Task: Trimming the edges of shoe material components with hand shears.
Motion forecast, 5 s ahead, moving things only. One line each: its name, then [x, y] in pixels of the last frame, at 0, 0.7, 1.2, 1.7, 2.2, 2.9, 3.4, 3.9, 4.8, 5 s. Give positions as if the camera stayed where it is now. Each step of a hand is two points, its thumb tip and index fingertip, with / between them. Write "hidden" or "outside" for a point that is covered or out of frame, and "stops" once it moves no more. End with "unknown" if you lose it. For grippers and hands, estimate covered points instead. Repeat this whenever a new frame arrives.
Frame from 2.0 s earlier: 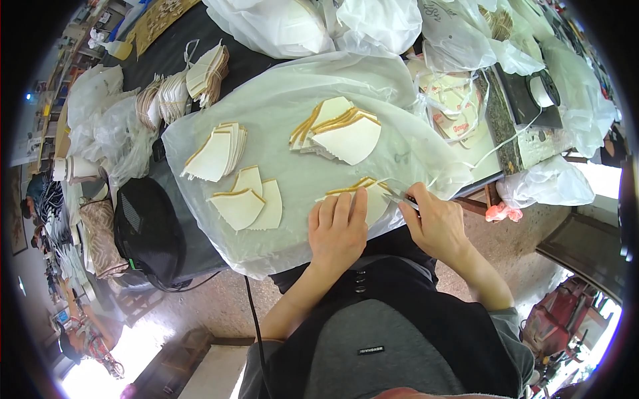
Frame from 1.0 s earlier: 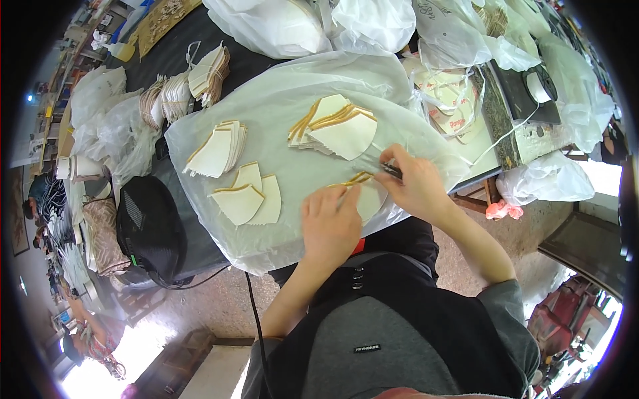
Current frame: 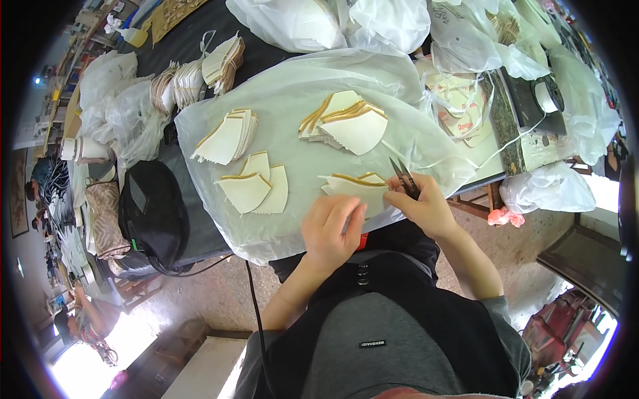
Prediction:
black hand shears: [404, 179] [400, 179] [395, 178] [393, 175] [392, 177] [414, 172] [417, 175] [449, 158] [347, 163] [342, 168]
cream shoe piece with yellow edge: [359, 195] [358, 198] [358, 201] [357, 200] [359, 199] [359, 200] [360, 194] [237, 186] stops
cream shoe piece with yellow edge: [370, 179] [370, 179] [370, 179] [370, 179] [370, 179] [370, 179] [370, 179] [370, 179] [360, 198] [362, 199]
thin white tape strip: [487, 162] [487, 162] [487, 162] [487, 162] [487, 162] [485, 161] [486, 166] [497, 152] [475, 143] [460, 146]
left hand: [361, 202]/[356, 193] [358, 216]/[357, 203] [355, 216]/[357, 198] [353, 216]/[361, 198] [356, 217]/[365, 191] [359, 218]/[375, 192] [359, 204]/[360, 187] [290, 217]/[276, 199] [345, 214]/[343, 200] [351, 215]/[346, 199]
right hand: [385, 193]/[384, 189] [382, 201]/[382, 197] [387, 192]/[396, 191] [382, 190]/[389, 191] [387, 188]/[394, 189] [408, 180]/[400, 170] [408, 176]/[401, 164] [435, 155]/[432, 145] [344, 176]/[351, 176] [341, 181]/[352, 182]

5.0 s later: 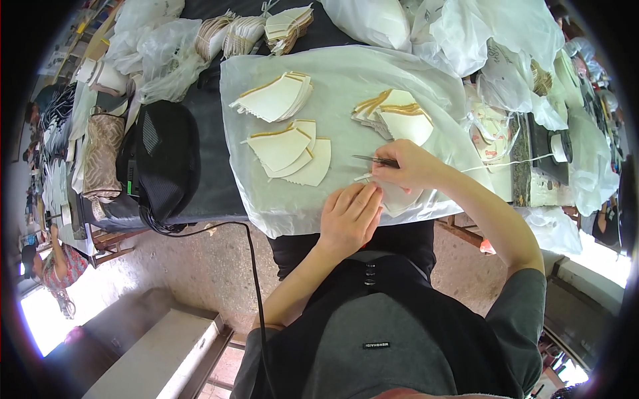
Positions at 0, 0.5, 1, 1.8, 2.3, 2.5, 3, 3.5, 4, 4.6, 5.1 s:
black hand shears: [379, 161] [380, 161] [400, 161] [413, 166] [416, 160] [412, 161] [411, 159] [428, 190] [416, 176] [436, 185] [423, 172]
cream shoe piece with yellow edge: [393, 194] [392, 192] [391, 192] [390, 191] [389, 190] [389, 191] [388, 191] [388, 192] [387, 191] [399, 185] [257, 118]
thin white tape strip: [489, 167] [491, 165] [497, 163] [502, 166] [505, 168] [504, 168] [502, 167] [493, 167] [501, 157] [511, 159] [505, 184]
left hand: [377, 207]/[378, 190] [375, 201]/[372, 184] [373, 198]/[374, 175] [385, 202]/[394, 179] [391, 203]/[402, 177] [390, 203]/[403, 178] [394, 201]/[405, 177] [387, 204]/[397, 182] [389, 205]/[397, 182] [397, 202]/[399, 177] [266, 149]/[254, 127]
right hand: [376, 172]/[384, 176] [381, 170]/[391, 176] [399, 174]/[408, 180] [413, 178]/[422, 182] [415, 173]/[425, 180] [413, 172]/[424, 179] [412, 168]/[422, 176] [427, 197]/[438, 190] [419, 181]/[429, 178] [447, 179]/[443, 172] [408, 174]/[403, 179]

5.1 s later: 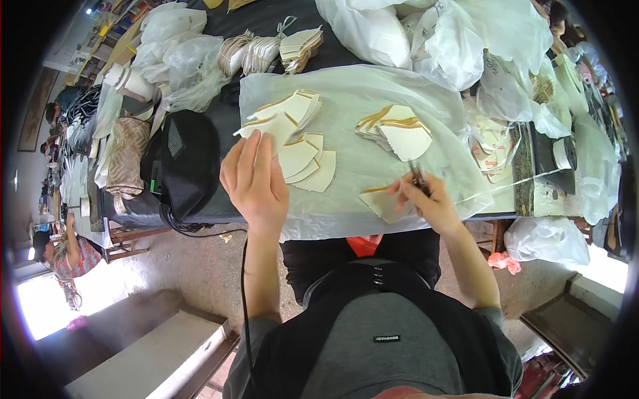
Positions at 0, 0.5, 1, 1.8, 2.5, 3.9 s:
black hand shears: [419, 181] [378, 172] [373, 182] [395, 181] [406, 180] [406, 176]
cream shoe piece with yellow edge: [269, 131] [274, 146] stops
thin white tape strip: [498, 189] [492, 179] [488, 180] [495, 180] [503, 178] [501, 176]
left hand: [275, 158]/[264, 138] [374, 221]/[378, 203] [370, 219]/[369, 201] [374, 212]/[373, 190] [388, 213]/[391, 191] [391, 215]/[400, 189]
right hand: [405, 183]/[401, 188] [373, 182]/[379, 182] [371, 188]/[377, 191] [397, 188]/[404, 192] [409, 189]/[417, 191] [410, 185]/[417, 187]

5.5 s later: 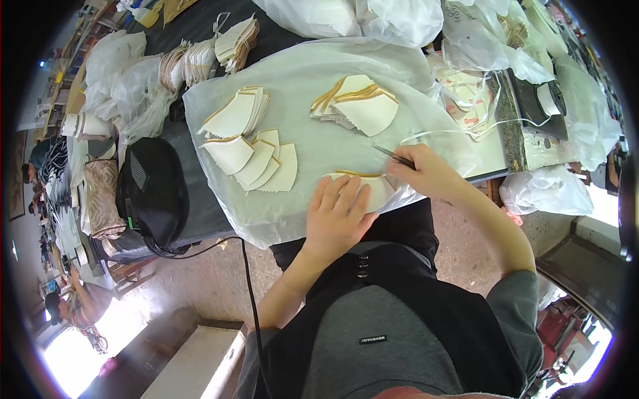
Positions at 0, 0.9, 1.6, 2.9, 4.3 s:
black hand shears: [396, 158] [382, 163] [406, 146] [419, 149] [358, 149]
cream shoe piece with yellow edge: [363, 190] [347, 184] [235, 112] [259, 88] [259, 88]
cream shoe piece with yellow edge: [369, 114] [369, 114] [369, 114] [375, 104] [368, 181]
left hand: [363, 207]/[366, 186] [368, 203]/[369, 177] [250, 152]/[224, 131] [378, 128]/[376, 99] [356, 204]/[352, 184]
right hand: [389, 168]/[392, 172] [379, 177]/[387, 175] [389, 154]/[388, 157] [402, 151]/[396, 154] [353, 166]/[360, 165]

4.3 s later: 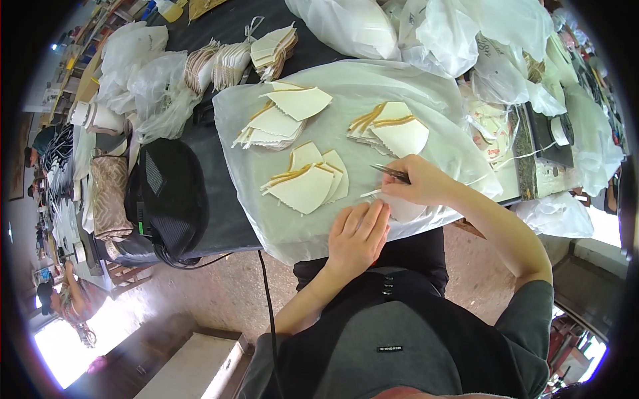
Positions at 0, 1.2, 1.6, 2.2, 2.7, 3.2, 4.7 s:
black hand shears: [392, 173] [409, 173] [421, 171] [419, 171] [415, 170] [434, 191] [460, 204]
cream shoe piece with yellow edge: [401, 204] [397, 204] [399, 202] [399, 201] [398, 202] [396, 200] [384, 201]
thin white tape strip: [498, 167] [511, 154] [513, 152] [516, 154] [519, 159] [514, 166] [534, 198]
left hand: [385, 226]/[385, 207] [389, 217]/[385, 192] [400, 216]/[399, 192] [396, 216]/[408, 191] [397, 215]/[412, 187] [397, 213]/[409, 186] [395, 216]/[397, 206]
right hand: [387, 189]/[393, 188] [408, 189]/[416, 193] [415, 188]/[424, 193] [421, 184]/[427, 188] [421, 181]/[431, 187] [431, 196]/[442, 194] [447, 200]/[440, 206]

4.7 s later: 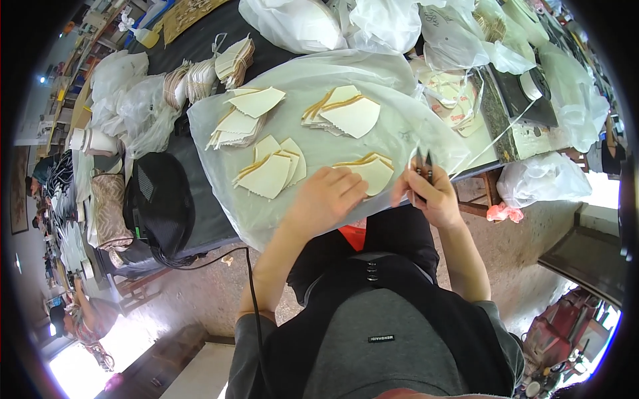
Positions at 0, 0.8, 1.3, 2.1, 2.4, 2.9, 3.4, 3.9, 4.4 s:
black hand shears: [423, 172] [405, 164] [345, 143] [361, 138] [364, 143] [362, 146] [372, 149] [375, 148] [381, 140]
cream shoe piece with yellow edge: [349, 181] [258, 155] [262, 163] stops
cream shoe piece with yellow edge: [375, 176] [361, 169] stops
thin white tape strip: [489, 145] [486, 148] [487, 140] [489, 133] [490, 134] [490, 136] [490, 135] stops
left hand: [361, 194]/[361, 183] [257, 176]/[246, 161] [357, 201]/[352, 179] [341, 189]/[337, 167] [337, 192]/[337, 162] [347, 188]/[350, 163] [326, 199]/[331, 178] [348, 190]/[355, 161] [355, 186]/[364, 159]
right hand: [408, 169]/[403, 177] [395, 162]/[384, 152] [344, 153]/[349, 153] [362, 153]/[372, 157] [366, 156]/[374, 159] [366, 156]/[374, 159] [370, 157]/[381, 161] [373, 157]/[382, 161] [381, 152]/[390, 154]

